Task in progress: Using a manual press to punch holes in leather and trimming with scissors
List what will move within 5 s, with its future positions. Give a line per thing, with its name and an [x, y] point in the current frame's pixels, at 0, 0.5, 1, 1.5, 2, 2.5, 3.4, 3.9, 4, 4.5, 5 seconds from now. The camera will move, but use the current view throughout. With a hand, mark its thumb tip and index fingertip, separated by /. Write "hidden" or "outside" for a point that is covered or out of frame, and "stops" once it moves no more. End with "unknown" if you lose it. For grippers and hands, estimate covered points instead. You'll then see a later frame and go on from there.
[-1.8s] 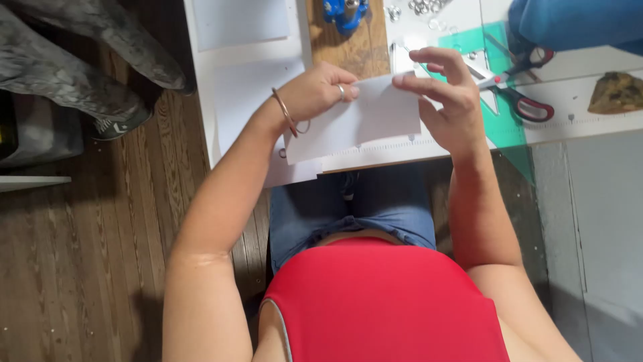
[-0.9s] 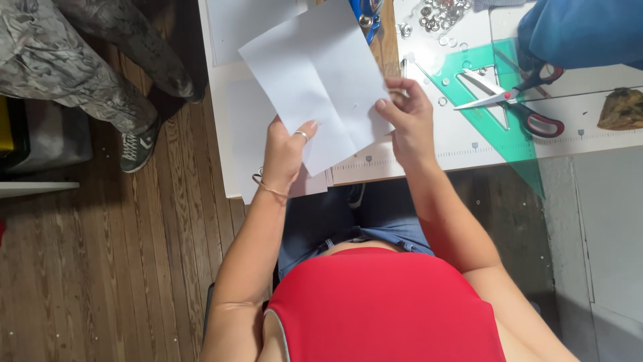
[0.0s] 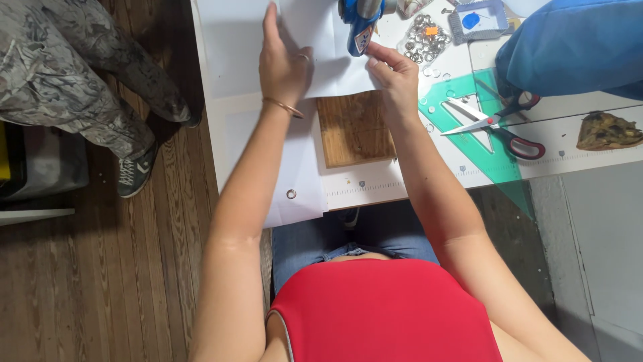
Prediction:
white sheet: [330, 45] [320, 47] [323, 36] [330, 38] [330, 38] [328, 44] [329, 34] [336, 35] [337, 34] [336, 35] [334, 28]
metal lever of the blue press: hidden hidden hidden hidden hidden hidden hidden hidden hidden [427, 17] outside
left hand: [303, 50]/[271, 5] [348, 70]/[351, 62] [356, 69]/[351, 54] [359, 64]/[348, 55] [359, 62]/[350, 55] [349, 58]/[352, 56] [348, 60]/[349, 55] stops
right hand: [369, 61]/[367, 43] [369, 63]/[362, 47] [368, 63]/[367, 49] [367, 62]/[368, 51] outside [359, 48]/[377, 23] unknown

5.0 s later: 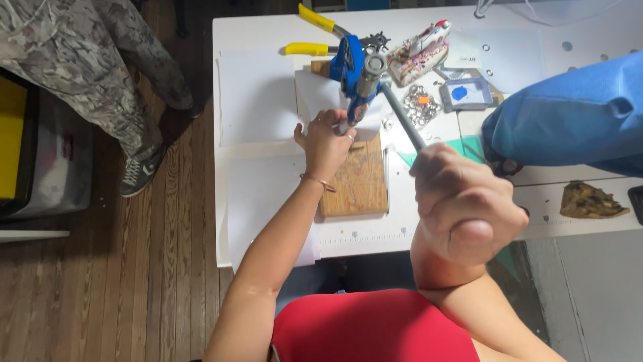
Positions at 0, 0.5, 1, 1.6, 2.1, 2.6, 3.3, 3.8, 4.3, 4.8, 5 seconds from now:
white sheet: [334, 101] [334, 95] [334, 95] [334, 102] [329, 102] [333, 107] [341, 124] [366, 121] [360, 122] stops
metal lever of the blue press: [403, 117] [408, 91] [410, 97] hidden hidden hidden hidden hidden hidden hidden hidden
left hand: [348, 131]/[348, 121] [355, 128]/[352, 118] [355, 126]/[353, 118] [353, 129]/[349, 117] [350, 132]/[344, 118] [346, 133]/[345, 122] [324, 132]/[299, 110] [345, 131]/[347, 112] [344, 124]/[348, 112] stops
right hand: [474, 228]/[436, 222] [482, 216]/[437, 215] [483, 220]/[435, 222] [403, 69]/[424, 31] [353, 127]/[360, 119] [412, 121]/[413, 121] [374, 120]/[375, 118] [396, 120]/[399, 119] [391, 122]/[394, 119] [389, 126]/[392, 123] [388, 126]/[390, 123]

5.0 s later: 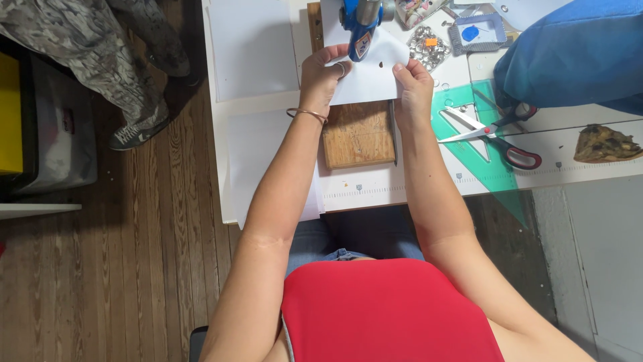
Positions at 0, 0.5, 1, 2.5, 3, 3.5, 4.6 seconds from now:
right hand: [395, 66]/[398, 63] [428, 23]/[437, 3] [363, 65]/[361, 60] unknown

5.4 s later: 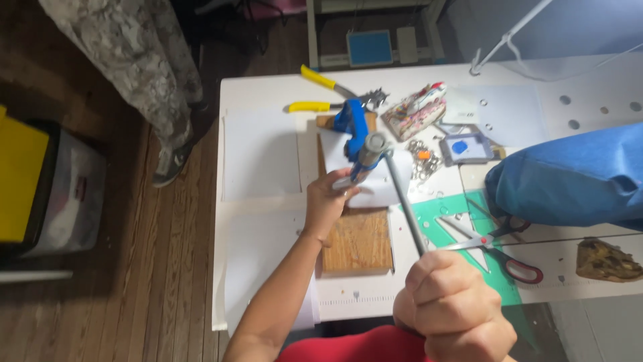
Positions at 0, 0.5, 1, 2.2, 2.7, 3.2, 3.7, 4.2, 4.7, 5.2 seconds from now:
white sheet: [368, 177] [364, 179] [361, 191] [345, 216] [327, 217] [324, 214] [305, 214] [309, 231] [301, 229] [283, 230]
left hand: [363, 187]/[356, 171] [359, 188]/[357, 172] [357, 203]/[349, 186] [334, 238]/[327, 211] [295, 238]/[301, 210] [298, 236]/[299, 207] [278, 235]/[286, 215] [306, 266]/[307, 241] [290, 260]/[296, 242] [269, 258]/[277, 248]
right hand: [457, 352]/[443, 343] [467, 360]/[439, 321] [426, 136]/[443, 124] [429, 229]/[434, 213] [364, 226]/[371, 205] [362, 219]/[366, 214] [431, 254]/[429, 247] [366, 233]/[376, 205] [407, 206]/[401, 196] [405, 187]/[405, 183]

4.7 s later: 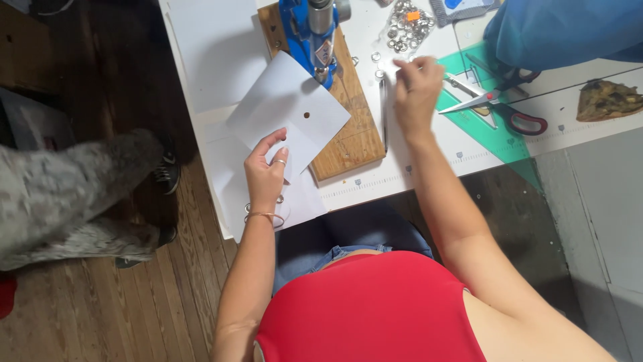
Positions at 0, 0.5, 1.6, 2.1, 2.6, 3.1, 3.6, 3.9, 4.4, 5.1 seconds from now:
white sheet: [288, 117] [270, 122] [265, 124] [264, 125] [259, 126] [268, 136] [280, 146] [284, 139] [284, 129] [289, 135]
silver metal eyelet: hidden [387, 47] [351, 65] [316, 78] [310, 78] stops
left hand: [284, 152]/[287, 132] [262, 155]/[268, 143] [253, 154]/[251, 128] [251, 155]/[251, 130] [246, 152]/[242, 126] [246, 154]/[207, 128] [267, 169]/[262, 160] [254, 162]/[255, 165] [254, 139]/[253, 142] [258, 154]/[257, 152]
right hand: [399, 72]/[391, 61] [395, 51]/[394, 45] [351, 71]/[349, 64] [318, 80]/[314, 72] [329, 87]/[335, 70] [296, 144]/[274, 138] [307, 121]/[309, 125] [318, 102]/[323, 112] [325, 70]/[330, 85] [323, 70]/[325, 80]

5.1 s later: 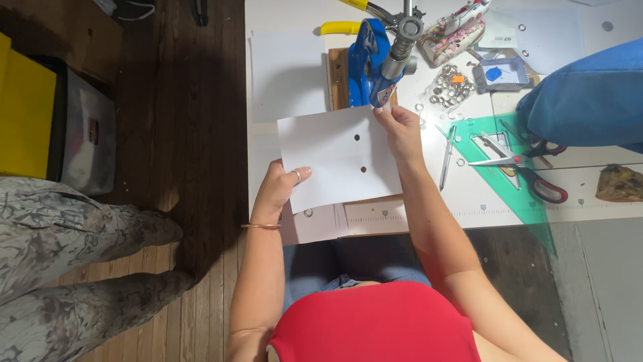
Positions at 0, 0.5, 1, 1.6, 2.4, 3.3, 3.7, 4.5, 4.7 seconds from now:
white sheet: [340, 158] [339, 135] [350, 137] [362, 130] [375, 129] [375, 130] [372, 131] [362, 138] [365, 138]
thin silver washer ring: [419, 108] [419, 108] [419, 108] [419, 108] [419, 108] [419, 110] [421, 111] [374, 112] [375, 112]
left hand: [314, 167]/[312, 166] [275, 156]/[285, 133] [352, 115]/[354, 90] [363, 93]/[365, 85] [374, 115]/[376, 108] [374, 118]/[369, 109] [374, 120]/[370, 109] [370, 119]/[370, 104] [367, 115]/[368, 106]
right hand: [378, 110]/[377, 118] [385, 100]/[383, 111] [383, 102]/[388, 115] [394, 98]/[397, 95] [424, 149]/[421, 140] [428, 121]/[423, 122] [421, 115]/[431, 110] [373, 108]/[377, 114] [378, 111]/[376, 109]

